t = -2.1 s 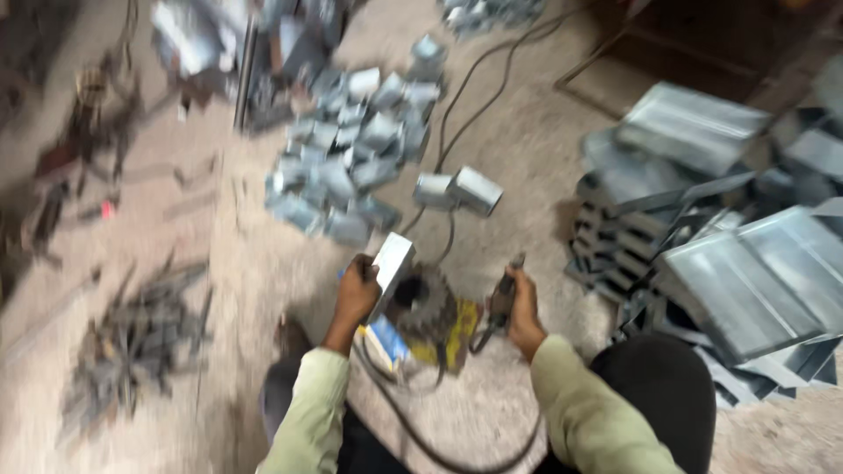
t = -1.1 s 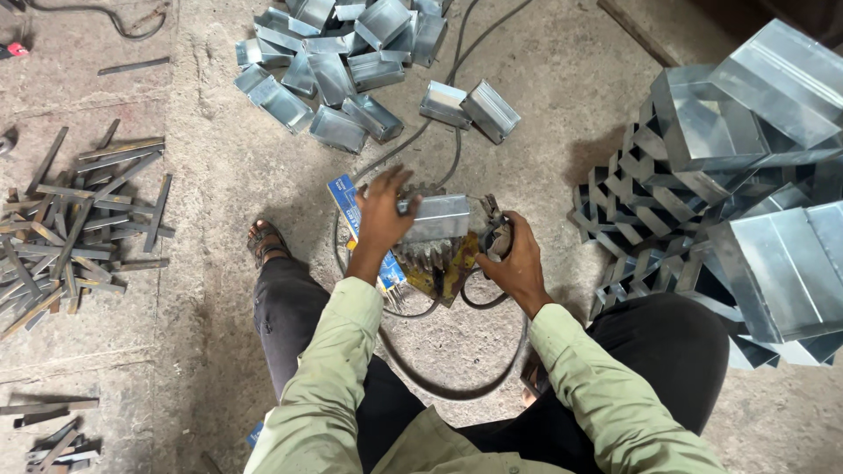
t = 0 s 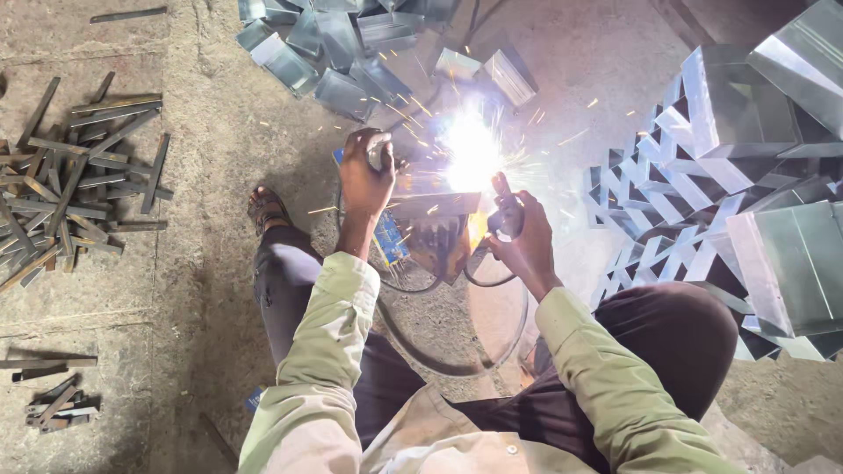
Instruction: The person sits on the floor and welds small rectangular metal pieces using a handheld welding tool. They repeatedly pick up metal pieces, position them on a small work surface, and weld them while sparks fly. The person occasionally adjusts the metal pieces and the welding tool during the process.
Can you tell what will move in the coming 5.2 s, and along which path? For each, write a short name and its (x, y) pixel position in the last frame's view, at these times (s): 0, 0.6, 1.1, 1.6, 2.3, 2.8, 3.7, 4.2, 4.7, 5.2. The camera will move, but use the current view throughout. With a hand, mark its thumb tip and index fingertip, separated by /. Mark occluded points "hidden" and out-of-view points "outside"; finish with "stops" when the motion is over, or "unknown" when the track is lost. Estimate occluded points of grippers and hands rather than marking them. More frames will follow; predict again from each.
rectangular sheet metal box: (432, 204) (440, 192) (430, 170) (433, 169) (428, 165) (429, 171) (446, 190) (449, 195) (441, 199) (441, 193)
left hand: (386, 144)/(384, 135) (443, 198)/(437, 161) (427, 170)/(423, 173) (431, 170)/(428, 173) (433, 170)/(433, 176) (429, 172)/(421, 169) (439, 192)/(441, 165) (432, 168)/(430, 146) (403, 160)/(405, 133) (395, 154)/(391, 126)
right hand: (487, 236)/(518, 191) (496, 228)/(529, 186) (490, 231)/(521, 189) (488, 236)/(516, 191) (487, 237)/(517, 195) (498, 223)/(534, 182) (493, 229)/(529, 187) (488, 226)/(518, 183) stops

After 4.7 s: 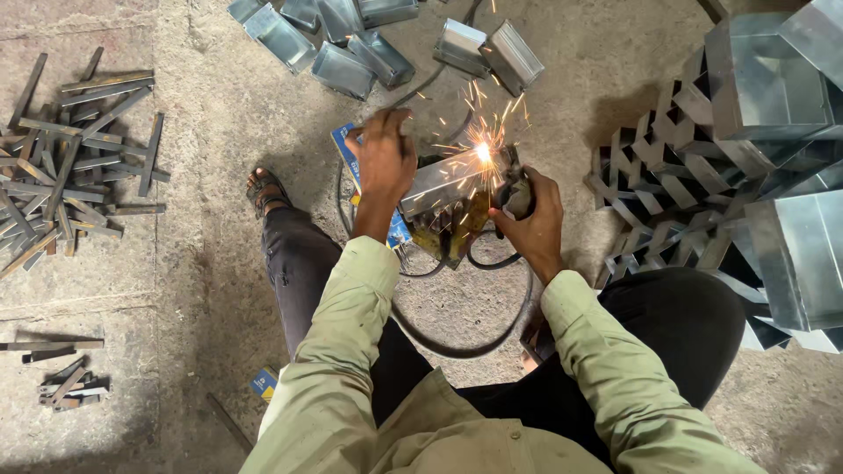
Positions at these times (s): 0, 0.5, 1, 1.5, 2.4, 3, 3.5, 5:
welding electrode holder: (514, 188) (520, 189) (555, 199) (544, 197) (510, 187) (512, 189) (520, 185) (521, 182)
rectangular sheet metal box: (445, 182) (444, 175) (462, 166) (466, 151) (435, 147) (436, 144) (433, 159) hidden
rectangular sheet metal box: (807, 261) (807, 261) (807, 261) (807, 261) (807, 261) (807, 261) (807, 261) outside
left hand: (406, 140)/(408, 111) (397, 133)/(393, 104) (468, 186)/(450, 135) (468, 174)/(449, 146) (431, 146)/(426, 150) (437, 146)/(434, 149) (429, 153)/(422, 152) (719, 263)/(742, 271)
right hand: (493, 212)/(524, 167) (496, 211)/(527, 166) (576, 178)/(556, 186) (559, 179)/(540, 186) (489, 211)/(521, 167) (491, 213)/(523, 170) (499, 207)/(531, 168) (493, 201)/(532, 176)

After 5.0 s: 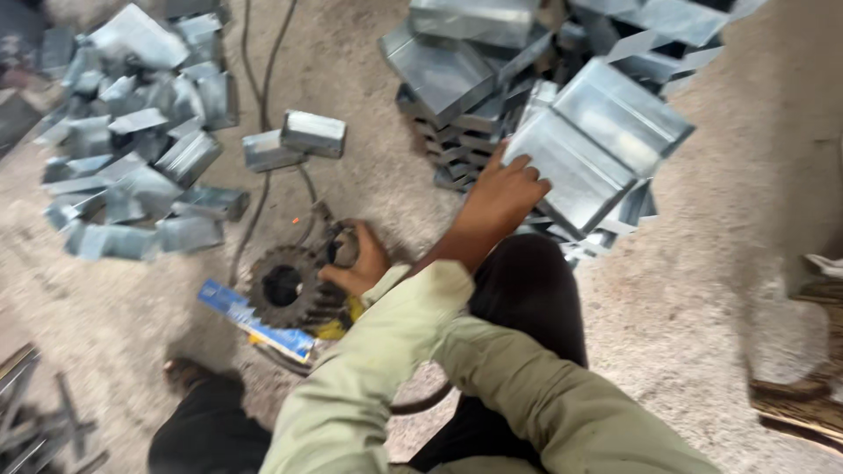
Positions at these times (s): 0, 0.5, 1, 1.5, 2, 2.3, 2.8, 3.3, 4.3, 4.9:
welding electrode holder: (337, 241) (359, 263) (347, 255) (315, 275) (311, 267) (306, 268) (320, 264) (317, 265) (320, 260) (311, 266)
rectangular sheet metal box: (569, 171) (300, 223) (281, 288) (269, 289) (255, 296) (247, 298) (252, 300) (246, 299) (247, 271) (262, 267)
left hand: (523, 196)/(544, 190) (320, 264)/(277, 212) (293, 306)/(272, 274) (291, 304)/(252, 269) (214, 286)/(199, 272) (197, 288)/(185, 275) (207, 282)/(193, 272) (204, 282)/(191, 272) (244, 265)/(245, 266) (262, 266)/(274, 270)
right hand: (324, 273)/(345, 228) (356, 231)/(353, 232) (331, 281)/(350, 249) (311, 307)/(309, 253) (308, 296)/(309, 245) (307, 299)/(300, 248) (319, 295)/(321, 251) (308, 295)/(310, 250) (314, 288)/(321, 241) (310, 295)/(309, 247)

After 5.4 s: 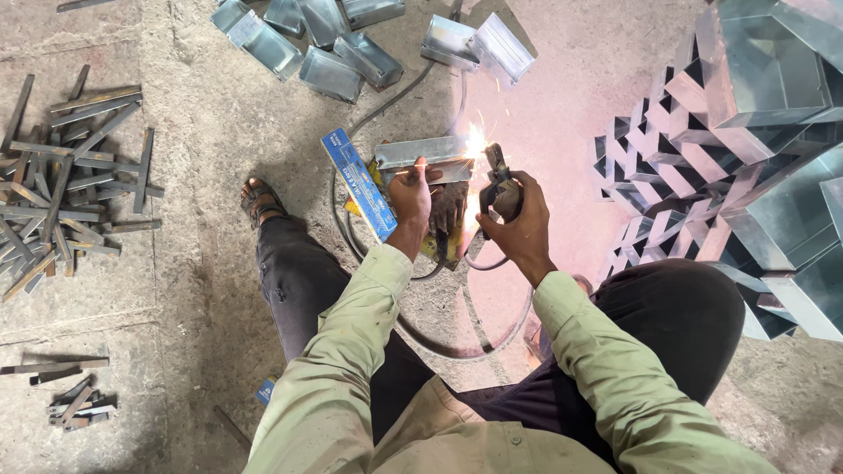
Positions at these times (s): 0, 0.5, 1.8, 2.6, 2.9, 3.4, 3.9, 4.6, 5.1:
rectangular sheet metal box: (424, 159) (426, 157) (431, 183) (434, 187) (437, 182) (434, 182) (443, 159) (427, 155) (426, 154)
left hand: (422, 159)/(433, 167) (426, 157)/(433, 166) (427, 171)/(441, 153) (399, 142)/(408, 113) (393, 142)/(401, 114) (387, 145)/(387, 110) (441, 178)/(428, 149) (423, 153)/(417, 162) (426, 152)/(422, 162)
right hand: (478, 215)/(510, 173) (483, 211)/(514, 172) (485, 210)/(524, 175) (487, 225)/(491, 183) (480, 217)/(509, 176) (484, 212)/(522, 174) (491, 209)/(530, 174) (478, 221)/(514, 186) (476, 221)/(507, 188)

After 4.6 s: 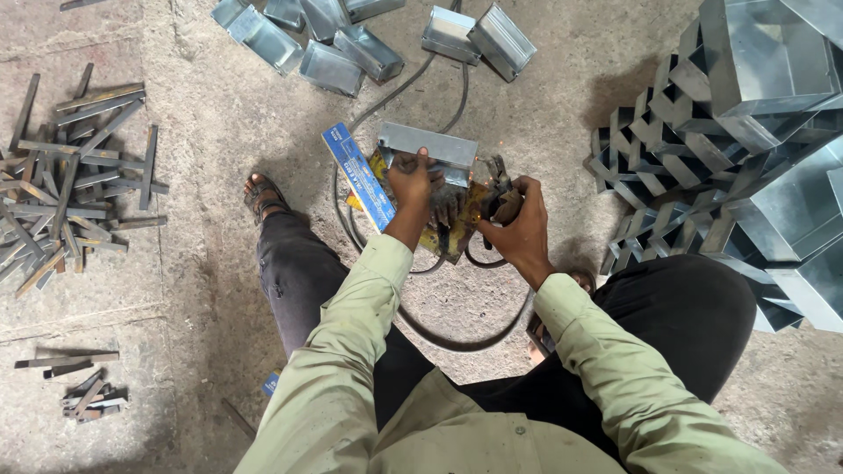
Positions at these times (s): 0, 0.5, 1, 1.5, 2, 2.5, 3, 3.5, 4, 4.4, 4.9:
welding electrode holder: (499, 196) (500, 197) (499, 196) (503, 190) (501, 195) (498, 193) (509, 188) (534, 186) (537, 198) (543, 193) (551, 186)
rectangular sheet metal box: (428, 151) (427, 151) (427, 151) (431, 144) (430, 149) (428, 148) (427, 149) (426, 165) (377, 45) hidden hidden
rectangular sheet metal box: (819, 13) (819, 13) (819, 13) (819, 13) (819, 13) (819, 13) (819, 13) (819, 13) (819, 13) (819, 13) (767, 15)
left hand: (424, 150)/(418, 159) (427, 148)/(423, 159) (428, 148)/(423, 156) (430, 143)/(423, 147) (425, 146)/(420, 151) (424, 145)/(420, 153) (423, 146)/(419, 152) (418, 151)/(415, 157) (398, 26)/(378, 24) (779, 99)/outside (745, 15)/outside
right hand: (479, 218)/(515, 182) (477, 219)/(508, 184) (476, 220)/(510, 181) (481, 215)/(513, 179) (482, 217)/(516, 186) (478, 215)/(510, 183) (488, 206)/(521, 178) (520, 194)/(556, 177) (524, 193)/(553, 185) (531, 191)/(552, 183) (548, 175)/(556, 166)

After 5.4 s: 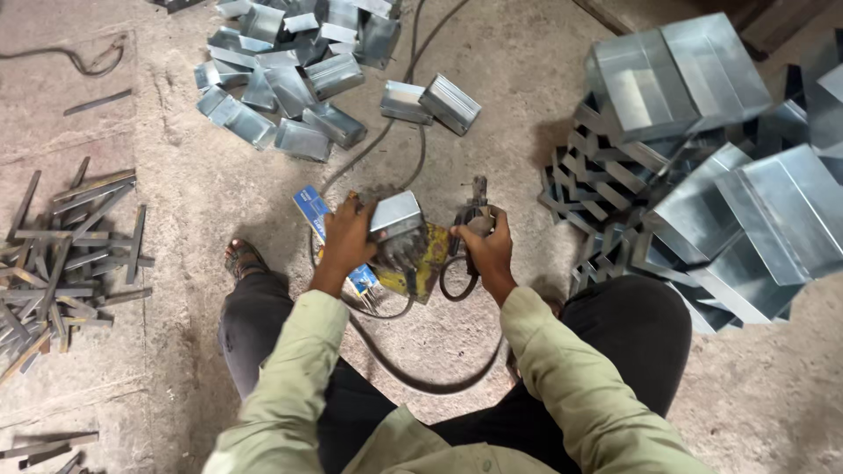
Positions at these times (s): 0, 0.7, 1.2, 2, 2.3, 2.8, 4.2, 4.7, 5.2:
welding electrode holder: (476, 220) (445, 228) (445, 227) (442, 230) (475, 213) (462, 225) (451, 236) (469, 221) (464, 221)
rectangular sheet metal box: (394, 216) (394, 223) (389, 224) (382, 212) (390, 226) (389, 189) (404, 196) (401, 206) (382, 201)
left hand: (383, 237)/(376, 197) (355, 194)/(342, 170) (331, 185)/(325, 173) (323, 183)/(315, 172) (340, 193)/(326, 173) (385, 187)/(370, 179) (390, 201)/(383, 202) (386, 192)/(390, 195) (388, 219)/(398, 208)
right hand: (454, 228)/(478, 211) (428, 250)/(449, 206) (430, 249)/(451, 207) (428, 250)/(447, 208) (460, 230)/(485, 198) (445, 243)/(472, 209) (433, 255)/(458, 217) (449, 239)/(480, 204) (445, 240)/(476, 205)

